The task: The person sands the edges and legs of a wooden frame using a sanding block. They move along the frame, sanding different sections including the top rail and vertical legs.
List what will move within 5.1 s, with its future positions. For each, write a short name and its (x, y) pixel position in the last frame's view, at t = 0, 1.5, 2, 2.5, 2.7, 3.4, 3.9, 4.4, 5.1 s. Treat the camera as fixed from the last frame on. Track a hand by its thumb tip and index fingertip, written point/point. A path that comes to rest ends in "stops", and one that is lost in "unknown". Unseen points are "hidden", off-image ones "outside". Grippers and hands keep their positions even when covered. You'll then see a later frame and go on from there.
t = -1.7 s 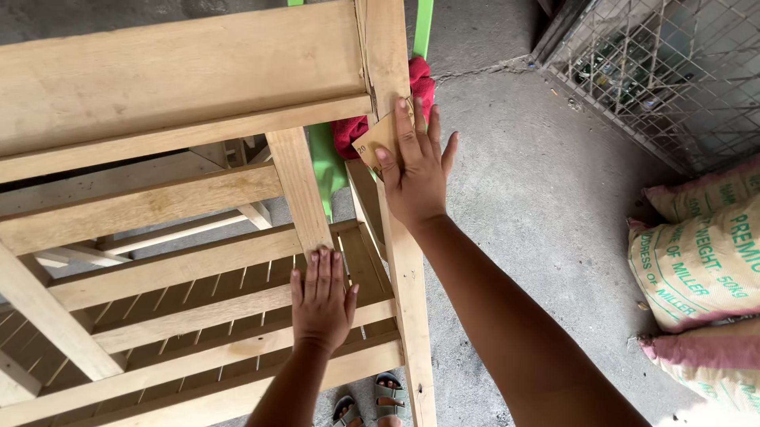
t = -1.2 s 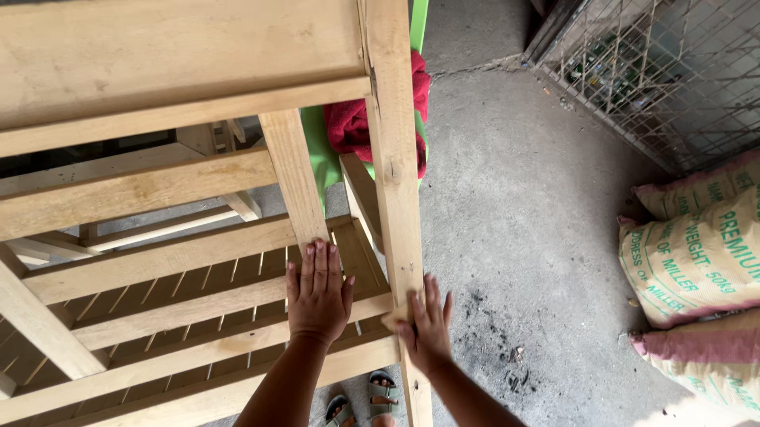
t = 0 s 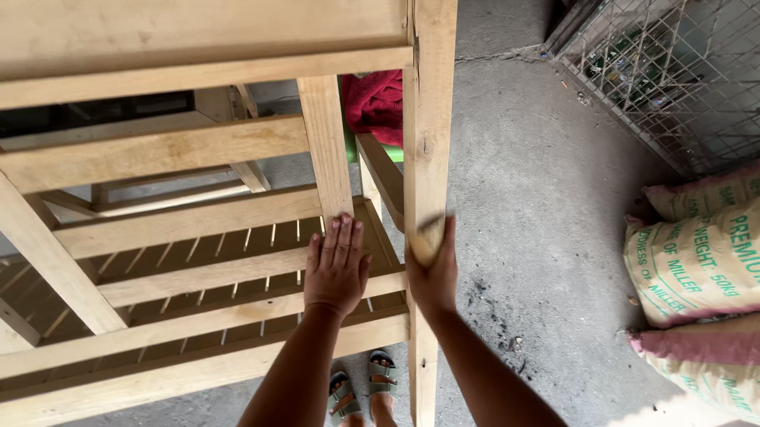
tan sheet of sandpaper: (426, 240) (427, 193) (427, 235) (417, 150) (420, 199) (428, 94) (425, 169) (419, 286) (411, 223)
left hand: (369, 255)/(358, 217) (371, 258)/(360, 220) (369, 257)/(356, 219) (369, 256)/(356, 219) (370, 257)/(357, 219) (370, 256)/(357, 219) (368, 256)/(353, 219) (361, 252)/(346, 214) (374, 281)/(357, 250)
right hand: (411, 250)/(454, 219) (405, 198)/(459, 167) (419, 234)/(449, 207) (425, 151)/(448, 115) (427, 189)/(456, 155) (427, 98)/(460, 63) (430, 169)/(456, 136) (423, 278)/(442, 249) (409, 233)/(439, 195)

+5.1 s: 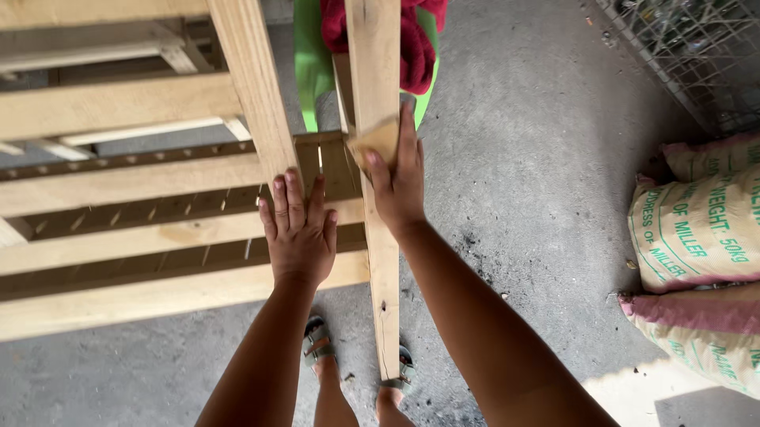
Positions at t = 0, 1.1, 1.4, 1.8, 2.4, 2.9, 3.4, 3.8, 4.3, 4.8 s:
tan sheet of sandpaper: (375, 145) (376, 155) (382, 211) (375, 116) (371, 53) (381, 202) (381, 198) (381, 202) (380, 191) (380, 191)
left hand: (334, 213)/(317, 177) (349, 262)/(325, 225) (341, 228)/(327, 192) (348, 212)/(325, 186) (347, 209)/(326, 169) stops
right hand: (372, 156)/(410, 113) (373, 154)/(401, 119) (379, 206)/(403, 171) (375, 116)/(403, 81) (367, 58)/(401, 15) (376, 198)/(398, 166) (376, 196)/(399, 162) (377, 197)/(398, 164) (374, 185)/(397, 147) (377, 188)/(398, 153)

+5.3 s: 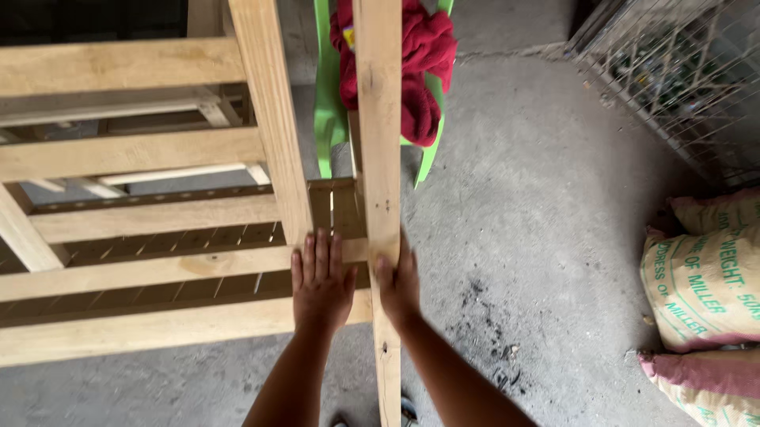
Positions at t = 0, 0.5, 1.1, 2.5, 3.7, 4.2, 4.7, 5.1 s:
tan sheet of sandpaper: (384, 257) (385, 278) (384, 264) (389, 295) (380, 133) outside (393, 120) (385, 23)
left hand: (355, 267)/(333, 230) (358, 269)/(335, 230) (355, 272)/(334, 234) (355, 275)/(340, 236) (332, 190)/(313, 143) (340, 99)/(317, 37) (345, 120)/(326, 67) (339, 117)/(321, 65)
right hand: (383, 256)/(401, 225) (383, 270)/(399, 239) (383, 257)/(402, 228) (386, 290)/(408, 263) (379, 134)/(406, 105) outside (386, 124)/(420, 101) (383, 18)/outside

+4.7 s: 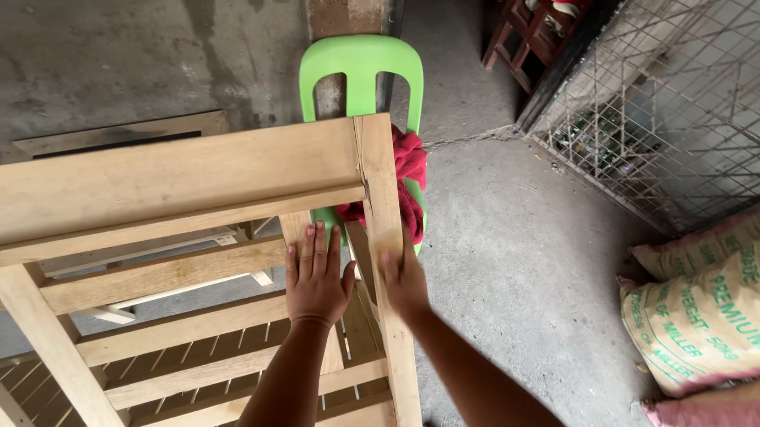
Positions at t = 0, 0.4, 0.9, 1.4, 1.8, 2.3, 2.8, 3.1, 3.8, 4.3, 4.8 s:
tan sheet of sandpaper: (388, 248) (377, 190) (369, 139) (380, 240) (370, 143) (389, 288) (389, 283) (384, 225) (390, 208) (387, 307) (387, 297)
right hand: (384, 254)/(407, 229) (376, 191)/(387, 165) (370, 140)/(379, 116) (382, 234)/(388, 207) (365, 143)/(380, 115) (375, 301)/(401, 258) (379, 294)/(389, 252) (377, 246)/(387, 204) (376, 230)/(395, 189) (392, 293)/(408, 260) (386, 287)/(406, 254)

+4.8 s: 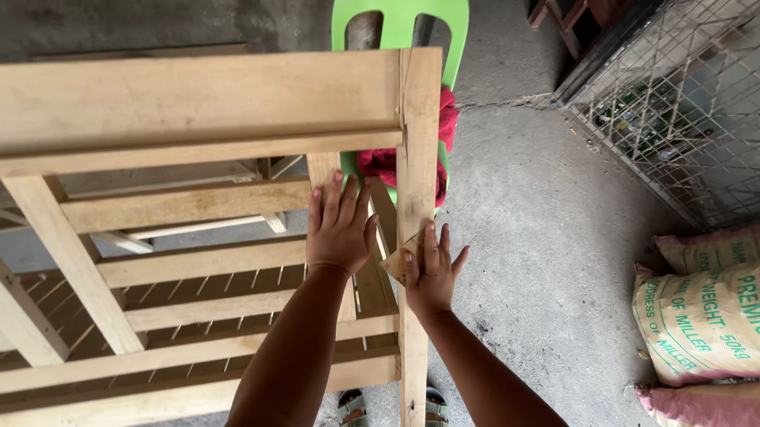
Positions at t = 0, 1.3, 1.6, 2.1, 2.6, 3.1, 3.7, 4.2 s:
tan sheet of sandpaper: (406, 257) (402, 115) (405, 234) (399, 130) (401, 238) (406, 363) (406, 340) (406, 298)
left hand: (376, 213)/(368, 176) (375, 212)/(364, 180) (373, 213)/(364, 179) (374, 213)/(365, 183) (370, 271)/(368, 242) (382, 312)/(371, 279) (380, 372)/(368, 333) (373, 373)/(365, 334)
right hand: (406, 247)/(431, 216) (402, 109)/(432, 71) (405, 220)/(430, 186) (405, 119)/(436, 80) (397, 238)/(419, 206) (387, 371)/(407, 337) (396, 344)/(415, 315) (397, 305)/(418, 275)

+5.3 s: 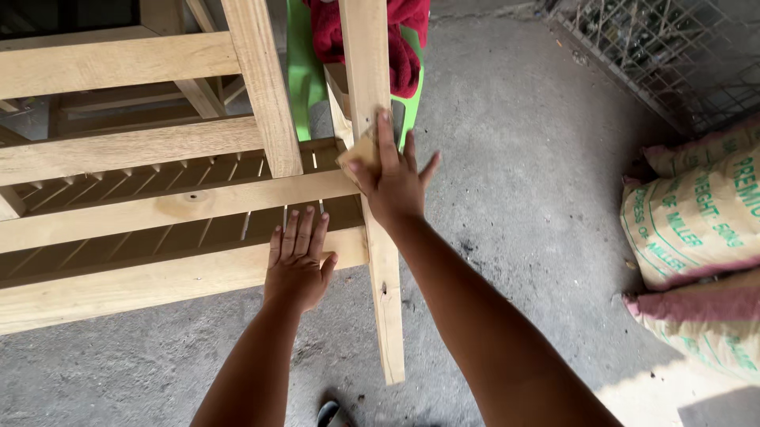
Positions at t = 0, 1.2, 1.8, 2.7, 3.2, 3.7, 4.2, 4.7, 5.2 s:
tan sheet of sandpaper: (362, 157) (363, 189) (378, 293) (365, 229) (379, 287) (383, 337) (379, 288) (385, 280) (392, 353)
left hand: (336, 252)/(325, 209) (333, 208)/(325, 207) (331, 202)/(326, 215) (330, 205)/(324, 212) (355, 245)/(348, 210) (351, 253)/(347, 218) (350, 259)/(346, 225) stops
right hand: (354, 170)/(385, 127) (368, 178)/(390, 137) (379, 285)/(396, 254) (372, 227)/(390, 192) (362, 290)/(392, 252) (370, 330)/(383, 305) (364, 287)/(379, 262) (361, 292)/(374, 267) (370, 358)/(373, 343)

